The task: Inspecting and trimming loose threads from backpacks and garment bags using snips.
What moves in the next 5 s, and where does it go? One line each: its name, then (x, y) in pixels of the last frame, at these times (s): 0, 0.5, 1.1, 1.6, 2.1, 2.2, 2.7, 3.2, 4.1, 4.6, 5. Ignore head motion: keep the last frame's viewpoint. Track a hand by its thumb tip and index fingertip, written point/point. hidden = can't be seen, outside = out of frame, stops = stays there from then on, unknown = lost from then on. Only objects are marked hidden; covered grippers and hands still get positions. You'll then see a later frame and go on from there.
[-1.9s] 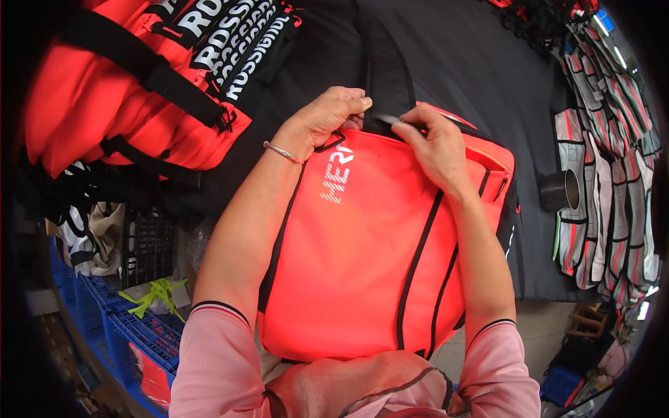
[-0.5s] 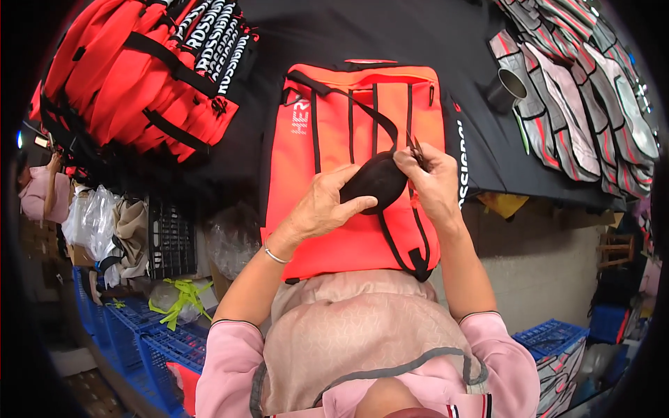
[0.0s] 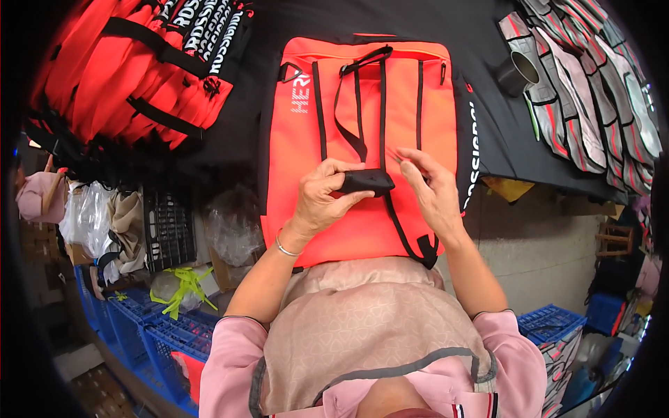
neon red backpack: (366, 146) (368, 146) (362, 159) (358, 163) (355, 159) (354, 159) (360, 158) stops
black thread snips: (408, 164) (396, 187) (398, 207) (399, 224) (389, 233) (392, 236) (376, 235) (366, 233) (361, 225) (374, 220) (365, 225)
left hand: (368, 194)/(367, 177) (367, 191)/(371, 177) (341, 217)/(355, 207) (333, 232)/(339, 216) (326, 214)/(342, 212) (326, 216)/(342, 213) (333, 223)/(341, 215) (333, 222)/(338, 216) (335, 221)/(343, 216) (334, 218)/(348, 213) (334, 217)/(344, 225)
right hand: (404, 163)/(401, 157) (393, 191)/(401, 185) (453, 165)/(454, 157) (394, 222)/(396, 216) (385, 238)/(382, 231) (389, 236)/(386, 229) (374, 244)/(383, 224) (368, 240)/(375, 223) (369, 229)/(374, 219) (375, 228)/(383, 215) (370, 233)/(376, 220)

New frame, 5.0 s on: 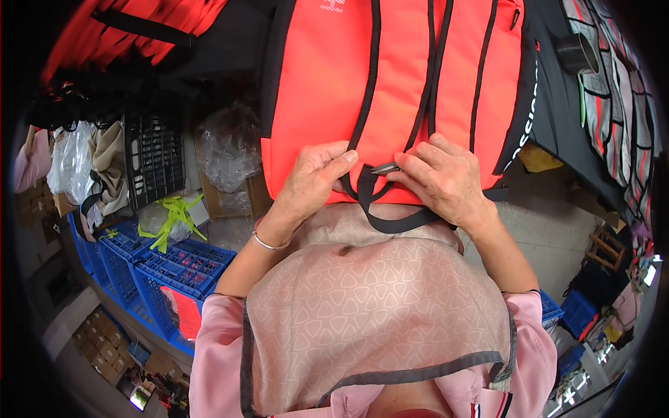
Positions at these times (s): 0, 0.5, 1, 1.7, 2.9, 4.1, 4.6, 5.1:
black thread snips: (391, 167) (386, 187) (475, 164) (418, 171) (416, 160) (388, 165) (395, 161) (374, 187)
right hand: (396, 178)/(407, 163) (391, 182)/(384, 163) (438, 177)/(442, 176) (392, 176)/(395, 174) (400, 183)/(409, 157) (399, 175)/(403, 158) (398, 166)/(408, 156) (380, 186)/(373, 175)

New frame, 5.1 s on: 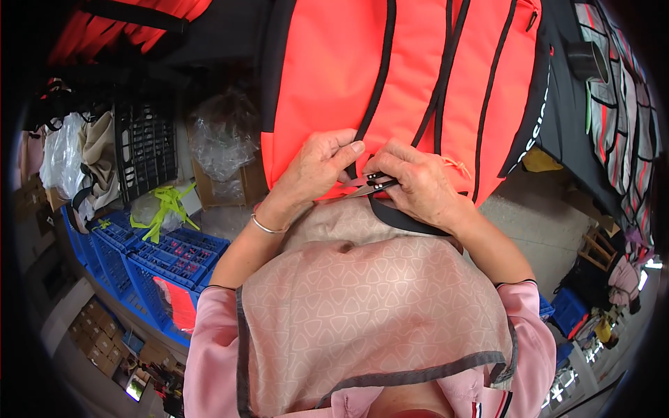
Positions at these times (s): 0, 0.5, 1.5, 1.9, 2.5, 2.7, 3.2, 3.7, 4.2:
neon red backpack: (403, 84) (406, 84) (403, 60) (397, 57) (411, 57) (408, 63) (412, 74) (395, 63) (395, 61)
black thread snips: (373, 184) (486, 154) (380, 130) (401, 119) (405, 23) (384, 7) (304, 22) (358, 11) (345, 17)
left hand: (361, 145)/(366, 156) (363, 143)/(369, 152) (283, 130)/(285, 113) (293, 126)/(309, 106) (330, 134)/(292, 106) (333, 137)/(295, 107) (336, 141)/(299, 106) (308, 103)/(266, 68) (304, 47)/(297, 41)
right hand: (380, 183)/(373, 172) (468, 151)/(474, 144) (378, 134)/(373, 116) (372, 124)/(377, 120) (369, 20)/(381, 31) (341, 8)/(376, 29) (287, 44)/(302, 37) (305, 33)/(325, 44) (301, 35)/(315, 35)

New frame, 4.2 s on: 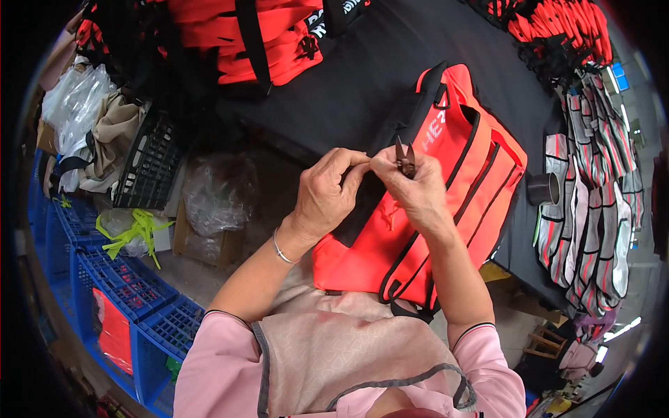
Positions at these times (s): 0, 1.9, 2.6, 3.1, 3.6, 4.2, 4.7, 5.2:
black thread snips: (405, 160) (458, 129) (450, 134) (450, 135) (445, 131) (423, 154) (386, 225) (376, 214)
left hand: (364, 166)/(363, 160) (351, 183)/(340, 167) (375, 160)/(385, 164) (374, 163)/(385, 167) (371, 202)/(355, 189) (367, 231)/(371, 215) (362, 233)/(369, 214) (361, 231)/(369, 211)
right hand: (375, 161)/(379, 162) (434, 127)/(438, 134) (429, 128)/(434, 141) (428, 127)/(431, 141) (426, 123)/(425, 135) (393, 155)/(413, 148) (384, 231)/(401, 212) (382, 223)/(394, 211)

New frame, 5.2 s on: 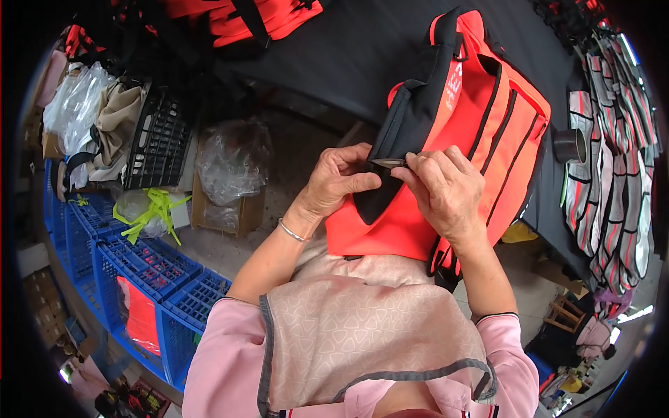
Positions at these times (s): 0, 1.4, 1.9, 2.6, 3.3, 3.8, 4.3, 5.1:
black thread snips: (395, 163) (399, 148) (452, 115) (385, 115) (408, 124) (411, 147) (346, 212) (382, 178)
left hand: (379, 183)/(387, 160) (359, 149)/(374, 148) (385, 154)/(381, 152) (356, 211)/(352, 178) (386, 201)/(363, 181) (383, 204)/(370, 179) (373, 210)/(366, 191) (386, 199)/(370, 184)
right hand: (402, 173)/(414, 159) (401, 151)/(415, 145) (431, 108)/(438, 114) (373, 117)/(391, 118) (390, 123)/(411, 138) (381, 142)/(403, 147) (366, 201)/(357, 183) (402, 182)/(392, 163)

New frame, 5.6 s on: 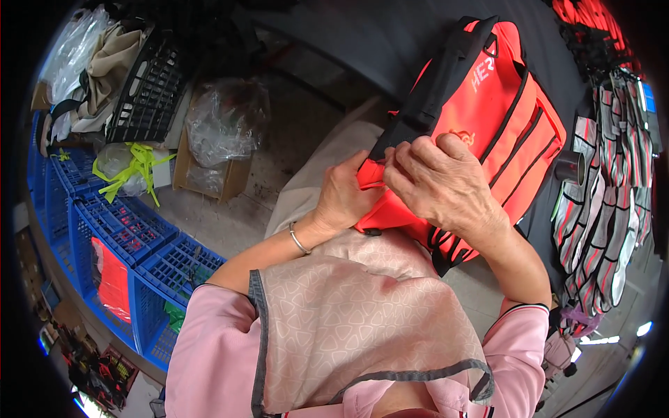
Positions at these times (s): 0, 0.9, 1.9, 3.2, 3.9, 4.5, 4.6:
black thread snips: (385, 161) (387, 161) (356, 178) (428, 179) (381, 153) (390, 174) (378, 174)
left hand: (386, 181)/(374, 166) (383, 183)/(373, 168) (368, 187)/(364, 177) (393, 182)/(380, 162) (394, 181)/(382, 161) (391, 182)/(385, 161) (387, 184)/(386, 162)
right hand: (405, 180)/(401, 166) (406, 177)/(409, 165) (371, 170)/(361, 149) (418, 198)/(430, 167) (404, 165)/(402, 154) (398, 168)/(388, 139) (390, 170)/(377, 150)

